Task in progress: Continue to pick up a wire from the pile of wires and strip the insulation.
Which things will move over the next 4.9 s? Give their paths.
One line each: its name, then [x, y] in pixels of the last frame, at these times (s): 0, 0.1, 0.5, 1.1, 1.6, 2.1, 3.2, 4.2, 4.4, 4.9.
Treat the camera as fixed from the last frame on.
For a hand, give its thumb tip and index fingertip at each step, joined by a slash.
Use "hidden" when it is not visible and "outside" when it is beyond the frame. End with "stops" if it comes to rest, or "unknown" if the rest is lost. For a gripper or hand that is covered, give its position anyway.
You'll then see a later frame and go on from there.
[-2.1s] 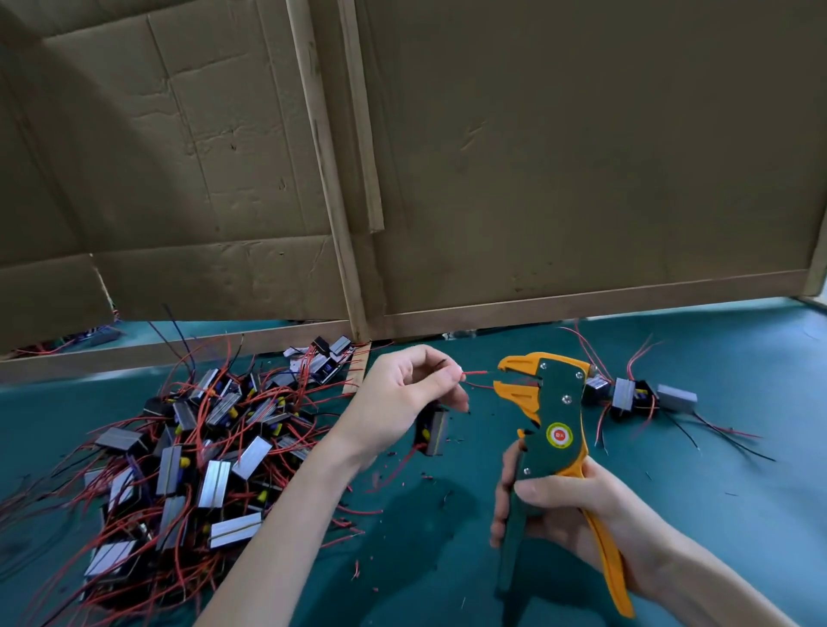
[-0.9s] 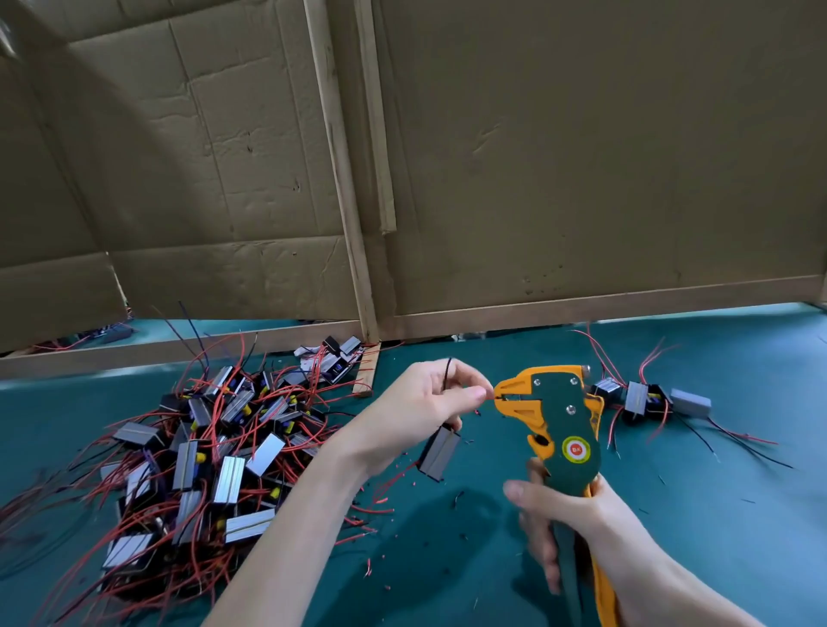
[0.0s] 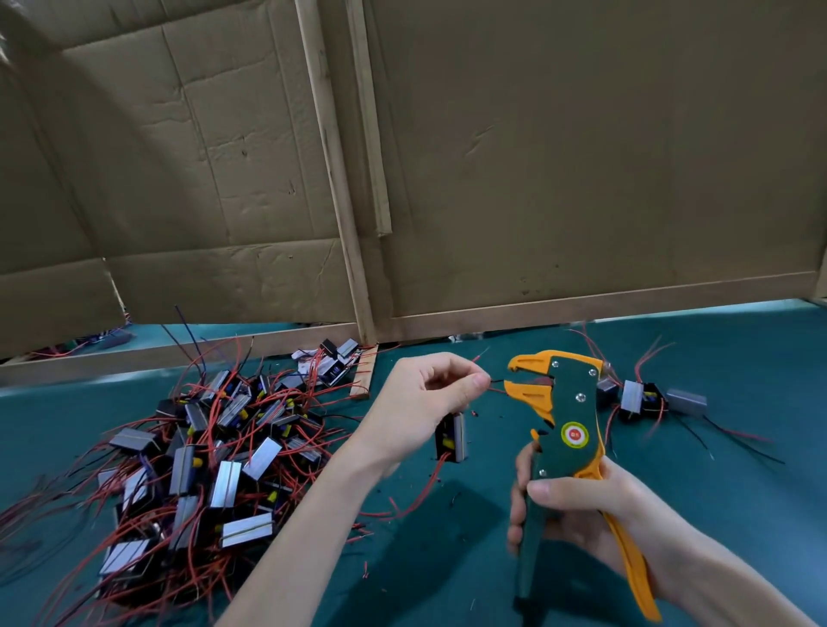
green and orange wire stripper: [570, 452] [569, 452] [562, 465] [551, 452] [554, 457] [543, 465] [543, 455] [569, 434] [569, 433] [553, 443]
small module with red and black wires: [451, 437] [453, 436] [438, 443] [423, 445] [619, 346] [627, 415] stops
small module with red and black wires: hidden hidden hidden hidden hidden hidden [300, 306] [441, 443] [459, 432] [435, 423]
left hand: [488, 378]/[490, 386] [487, 376]/[491, 387] [486, 390]/[488, 401] [462, 394]/[461, 405] [607, 313]/[614, 310] [326, 422]/[346, 422] [260, 231]/[258, 236] [454, 462]/[460, 452] [469, 398]/[466, 396] [457, 369]/[463, 355]
right hand: [524, 509]/[512, 489] [522, 510]/[512, 491] [511, 521]/[518, 515] [520, 516]/[495, 489] [529, 501]/[493, 496] [525, 497]/[512, 491] [529, 494]/[509, 487] [544, 458]/[532, 458] [543, 462]/[529, 461] [532, 496]/[512, 472]

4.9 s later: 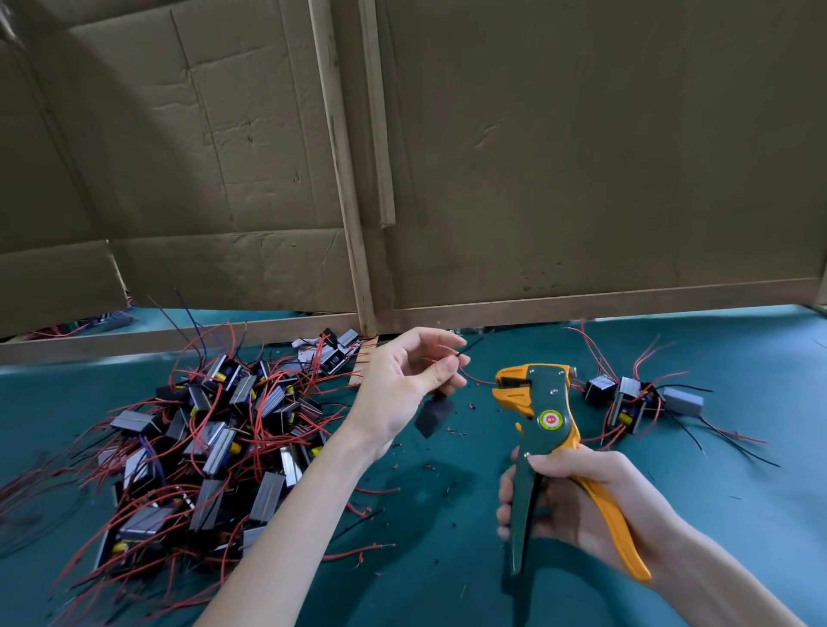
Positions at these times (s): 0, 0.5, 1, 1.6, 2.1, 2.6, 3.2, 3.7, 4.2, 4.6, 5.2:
green and orange wire stripper: [549, 438] [561, 445] [559, 461] [547, 435] [557, 423] [557, 438] [561, 450] [557, 436] [564, 447] [553, 441] [556, 440]
small module with red and black wires: [433, 415] [423, 418] [407, 422] [413, 449] [432, 409] [427, 426] [414, 436] [436, 364] [599, 396] stops
left hand: [457, 362]/[463, 349] [480, 368]/[480, 375] [475, 383]/[474, 389] [435, 380]/[442, 398] [468, 341]/[466, 359] [484, 354]/[488, 372] [480, 374]/[484, 387] [464, 316]/[471, 324] [598, 366]/[636, 357] [307, 431]/[328, 416] [338, 414]/[352, 365]
right hand: [527, 488]/[508, 465] [514, 506]/[502, 476] [510, 521]/[515, 513] [534, 438]/[516, 452] [536, 461]/[499, 436] [518, 533]/[499, 478] [491, 488]/[539, 515] [502, 490]/[501, 465] [521, 482]/[506, 468] stops

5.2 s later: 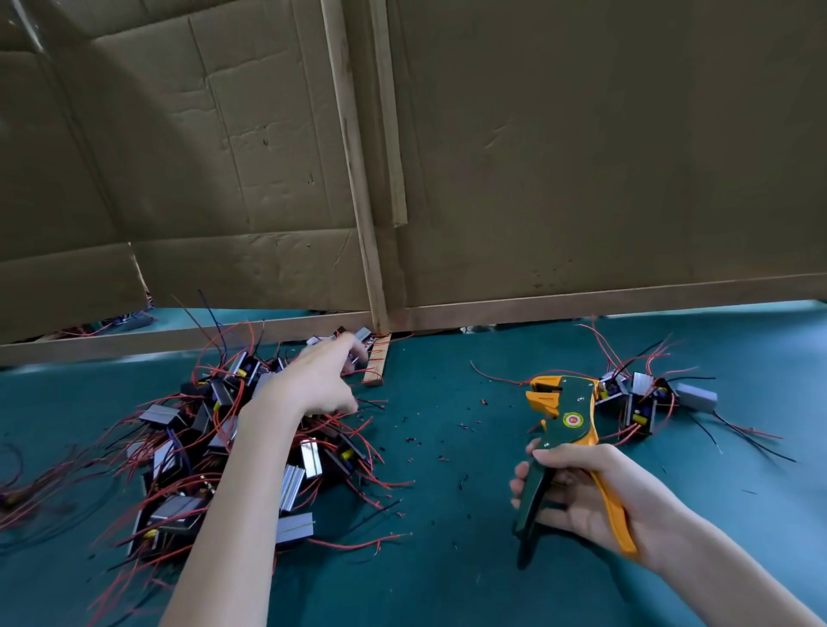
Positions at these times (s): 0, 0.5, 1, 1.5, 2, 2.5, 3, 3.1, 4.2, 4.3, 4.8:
green and orange wire stripper: [569, 433] [570, 433] [568, 435] [567, 434] [563, 429] [559, 440] [560, 449] [566, 448] [565, 439] [564, 441] [571, 447]
small module with red and black wires: [342, 452] [340, 460] [380, 440] [416, 428] [429, 378] [426, 401] [422, 407] [427, 406] [442, 399] [440, 400] [432, 402]
left hand: [354, 408]/[368, 361] [350, 459]/[360, 448] [378, 405]/[393, 392] [435, 402]/[434, 408] [462, 335]/[458, 335] [484, 363]/[484, 373] [487, 373]/[485, 385] [489, 370]/[486, 378] [495, 371]/[498, 377] [493, 371]/[496, 379] [487, 377]/[486, 388]
right hand: [534, 469]/[524, 459] [533, 467]/[522, 456] [534, 467]/[522, 458] [532, 467]/[520, 458] [528, 482]/[509, 457] [521, 501]/[504, 471] [511, 498]/[520, 495] [509, 483]/[531, 500] [524, 506]/[510, 473] [522, 505]/[509, 477] [499, 486]/[537, 495]

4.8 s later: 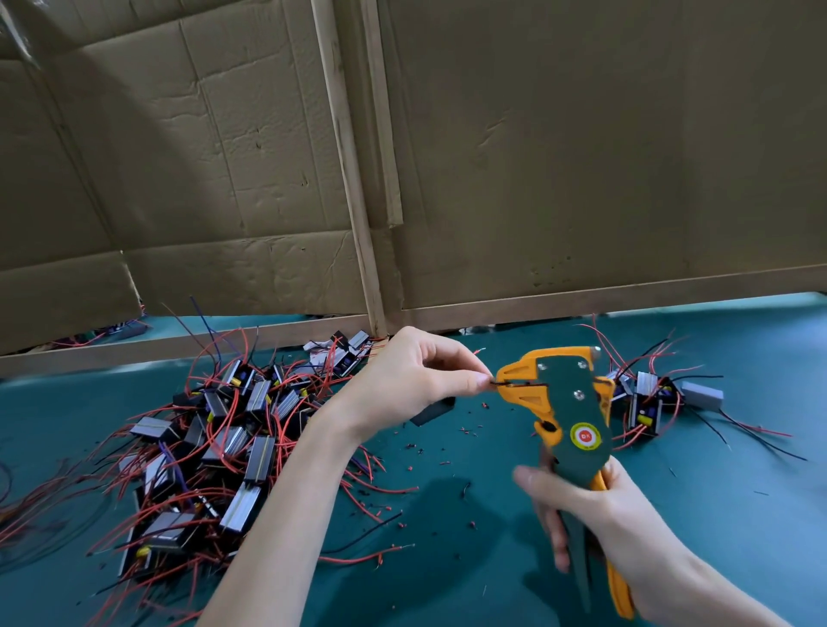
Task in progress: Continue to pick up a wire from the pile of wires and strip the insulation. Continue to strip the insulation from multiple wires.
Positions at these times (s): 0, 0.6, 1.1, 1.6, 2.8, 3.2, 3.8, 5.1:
green and orange wire stripper: [579, 454] [577, 437] [576, 437] [579, 436] [590, 428] [591, 428] [566, 439] [563, 458]
small module with red and black wires: [433, 410] [536, 347] [631, 382] stops
small module with red and black wires: hidden hidden hidden hidden [453, 436] [455, 431] [458, 422] [431, 450]
left hand: [489, 381]/[489, 393] [541, 319]/[551, 320] [459, 401]/[510, 408] [323, 449]/[337, 423] [444, 419]/[426, 409] [487, 448]/[484, 444] [479, 375]/[478, 364] [472, 399]/[484, 410]
right hand: [505, 496]/[545, 505] [535, 474]/[518, 462] [537, 468]/[522, 461] [540, 466]/[525, 457] [549, 456]/[532, 447] [549, 455]/[532, 446] [533, 496]/[508, 471] [496, 508]/[528, 517]

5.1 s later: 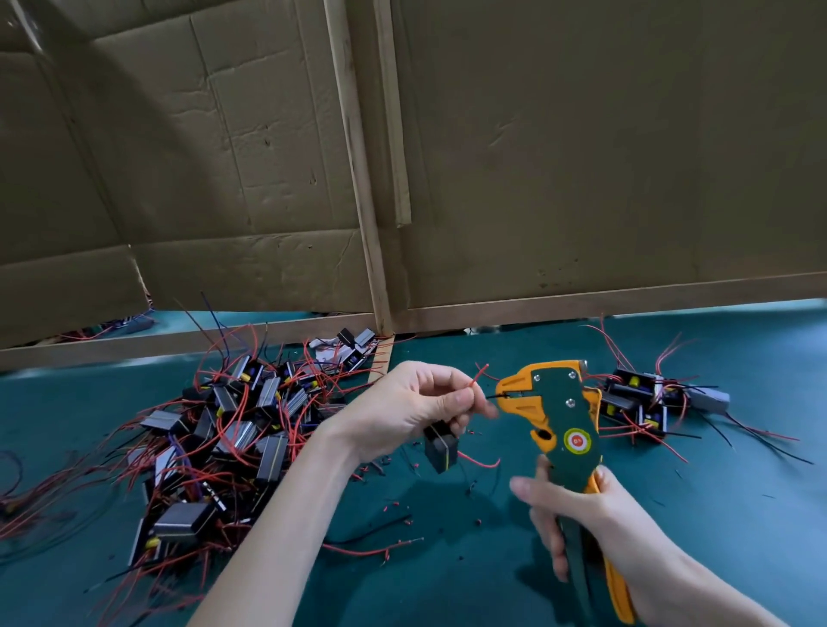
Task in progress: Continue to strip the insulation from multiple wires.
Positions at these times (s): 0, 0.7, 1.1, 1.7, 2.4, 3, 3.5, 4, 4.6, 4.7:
green and orange wire stripper: [572, 458] [577, 448] [577, 450] [579, 459] [580, 434] stops
small module with red and black wires: [441, 447] [438, 418] [435, 424] [432, 428] [462, 361] [680, 420] stops
small module with red and black wires: [375, 411] [375, 411] [375, 411] [375, 411] [375, 411] [375, 411] hidden hidden [395, 395] [406, 397]
left hand: [482, 397]/[493, 409] [488, 379]/[496, 378] [499, 380]/[501, 387] [500, 384]/[503, 391] [485, 320]/[496, 324] [483, 366]/[524, 353] [407, 433]/[409, 422] [421, 439]/[432, 436] [430, 349]/[452, 343] [452, 349]/[467, 346]
right hand: [505, 506]/[536, 516] [529, 512]/[521, 488] [534, 520]/[523, 492] [528, 519]/[535, 506] [541, 484]/[519, 461] [543, 480]/[527, 475] [543, 478]/[525, 470] [542, 480]/[522, 473] [535, 489]/[519, 468] [537, 491]/[519, 463]

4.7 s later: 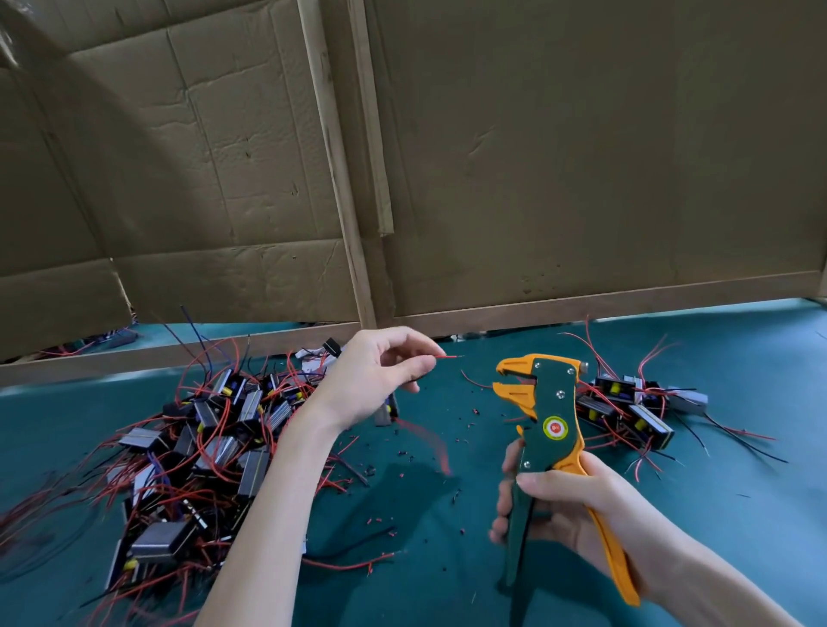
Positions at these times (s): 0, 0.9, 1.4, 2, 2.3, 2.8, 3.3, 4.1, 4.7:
green and orange wire stripper: [552, 445] [562, 458] [590, 425] [572, 432] [582, 428] [603, 410] [568, 437] [573, 453] [562, 436]
small module with red and black wires: [385, 408] [431, 426] [416, 445] [433, 452] [442, 455] [459, 461] [440, 424] [434, 437] hidden
left hand: [432, 359]/[445, 356] [482, 383]/[484, 390] [462, 366]/[467, 378] [486, 370]/[494, 384] [494, 374]/[501, 389] [508, 400]/[515, 403] [490, 357]/[490, 366] [495, 369]/[496, 382] [458, 334]/[462, 345]
right hand: [513, 500]/[498, 472] [506, 508]/[518, 503] [539, 466]/[512, 435] [533, 484]/[492, 435] [537, 464]/[495, 421] [568, 449]/[521, 408] [526, 493]/[503, 454] [510, 507]/[529, 499] [527, 493]/[500, 463]

